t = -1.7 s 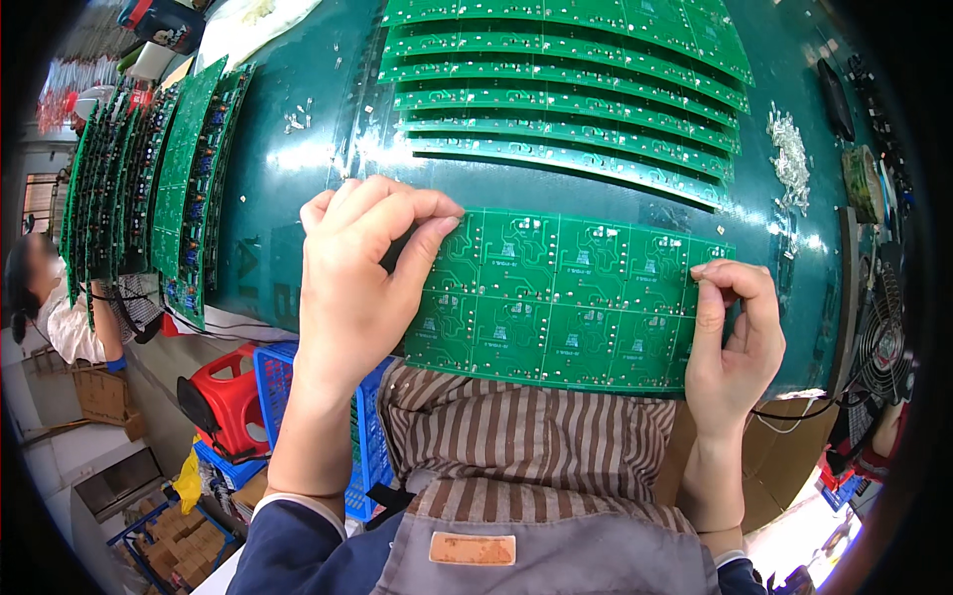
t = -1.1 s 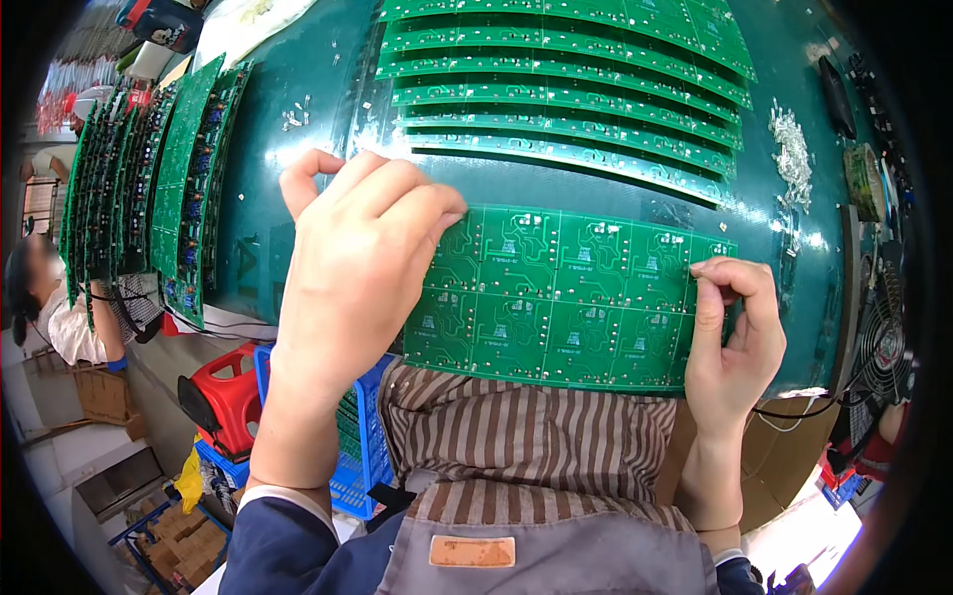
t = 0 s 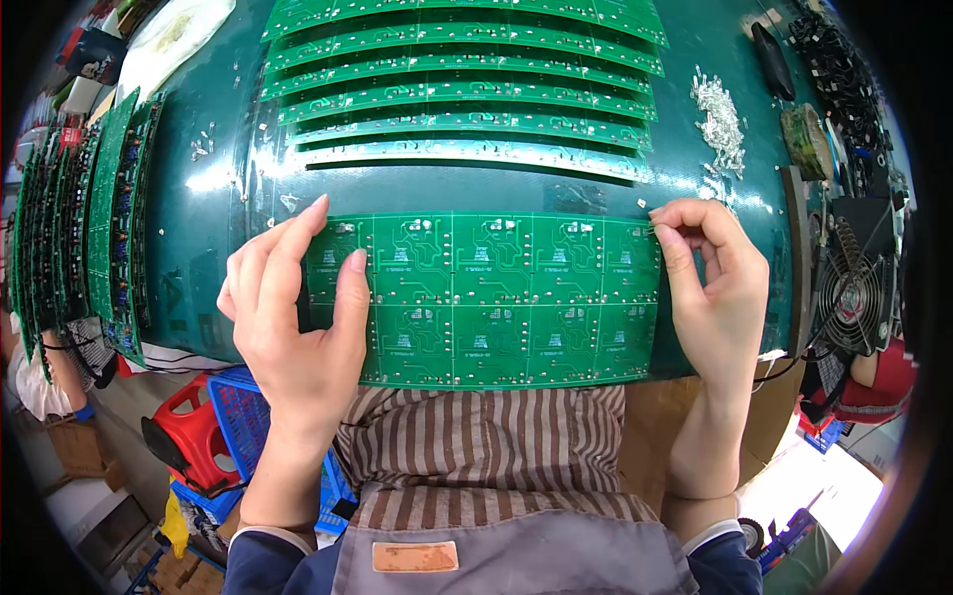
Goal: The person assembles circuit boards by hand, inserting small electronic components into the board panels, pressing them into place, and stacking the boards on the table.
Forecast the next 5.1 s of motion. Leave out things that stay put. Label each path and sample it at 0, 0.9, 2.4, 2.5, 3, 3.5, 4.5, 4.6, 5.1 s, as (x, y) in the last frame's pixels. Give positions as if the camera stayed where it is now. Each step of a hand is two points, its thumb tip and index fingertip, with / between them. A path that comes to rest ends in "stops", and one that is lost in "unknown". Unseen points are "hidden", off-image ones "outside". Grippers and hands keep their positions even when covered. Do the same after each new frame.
left hand: (347, 261)/(320, 204) (326, 276)/(299, 220) (234, 203)/(233, 187) (236, 204)/(235, 187) (366, 337)/(369, 328) (406, 346)/(411, 341) (401, 348)/(403, 345) (403, 341)/(401, 341) (397, 330)/(397, 334)
right hand: (664, 229)/(668, 222) (671, 247)/(671, 228) (753, 233)/(753, 217) (723, 260)/(729, 234) (525, 324)/(520, 321) (517, 326)/(516, 324) (515, 339)/(511, 333) (513, 342)/(508, 330) (610, 307)/(622, 298)

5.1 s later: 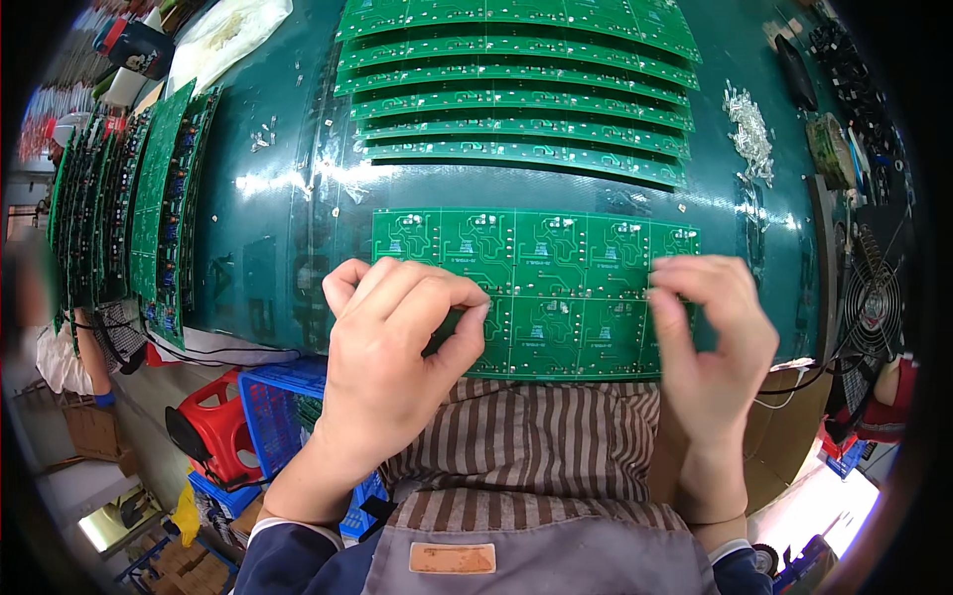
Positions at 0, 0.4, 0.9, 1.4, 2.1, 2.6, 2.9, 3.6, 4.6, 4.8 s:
left hand: (466, 307)/(470, 308) (479, 300)/(481, 300) (488, 302)/(494, 298) (470, 321)/(480, 315) (291, 168)/(276, 152) (281, 183)/(274, 181) (301, 225)/(303, 209) (320, 247)/(318, 231) (393, 304)/(384, 302) (397, 303)/(390, 299)
right hand: (656, 290)/(667, 279) (771, 231)/(774, 220) (757, 221)/(761, 217) (754, 244)/(754, 235) (710, 308)/(711, 299) (639, 306)/(639, 299) (637, 307)/(640, 300) (649, 303)/(653, 290) (700, 321)/(699, 318) (697, 319)/(697, 312)

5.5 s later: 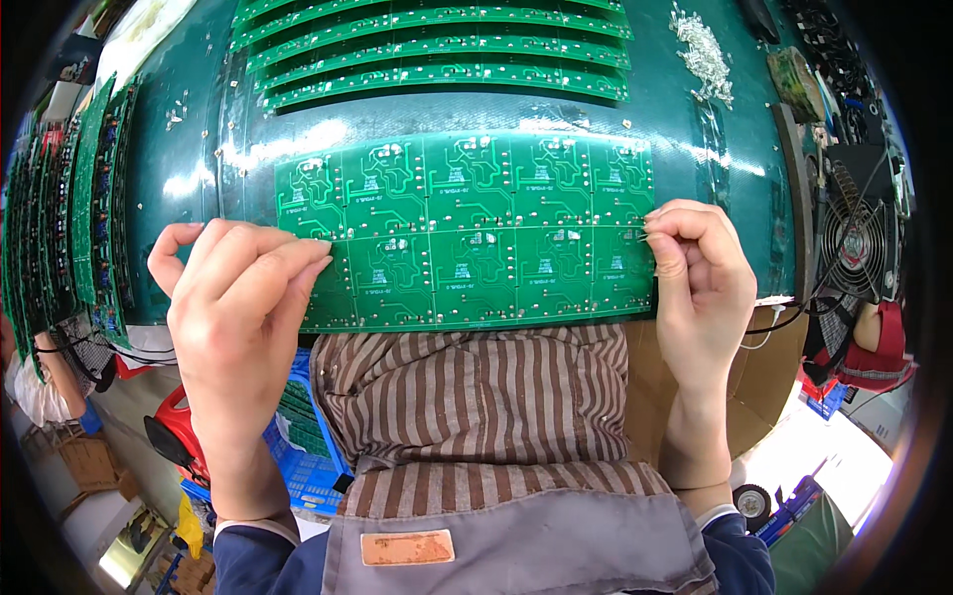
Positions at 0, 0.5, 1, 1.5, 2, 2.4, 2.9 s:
green circuit board panel: (469, 229) (469, 229) (469, 229) (469, 229) (467, 151) outside outside
green circuit board panel: (86, 190) (86, 190) (86, 190) (86, 190) (86, 190) (89, 180) (95, 173)
left hand: (304, 259)/(304, 249) (306, 262)/(305, 253) (303, 267)/(299, 250) (297, 309)/(281, 276) (85, 251)/(67, 218) (71, 207)/(35, 194) (92, 215)/(44, 188)
right hand: (649, 230)/(653, 227) (646, 232)/(652, 231) (640, 237)/(649, 223) (567, 368)/(562, 97) (638, 300)/outside unknown

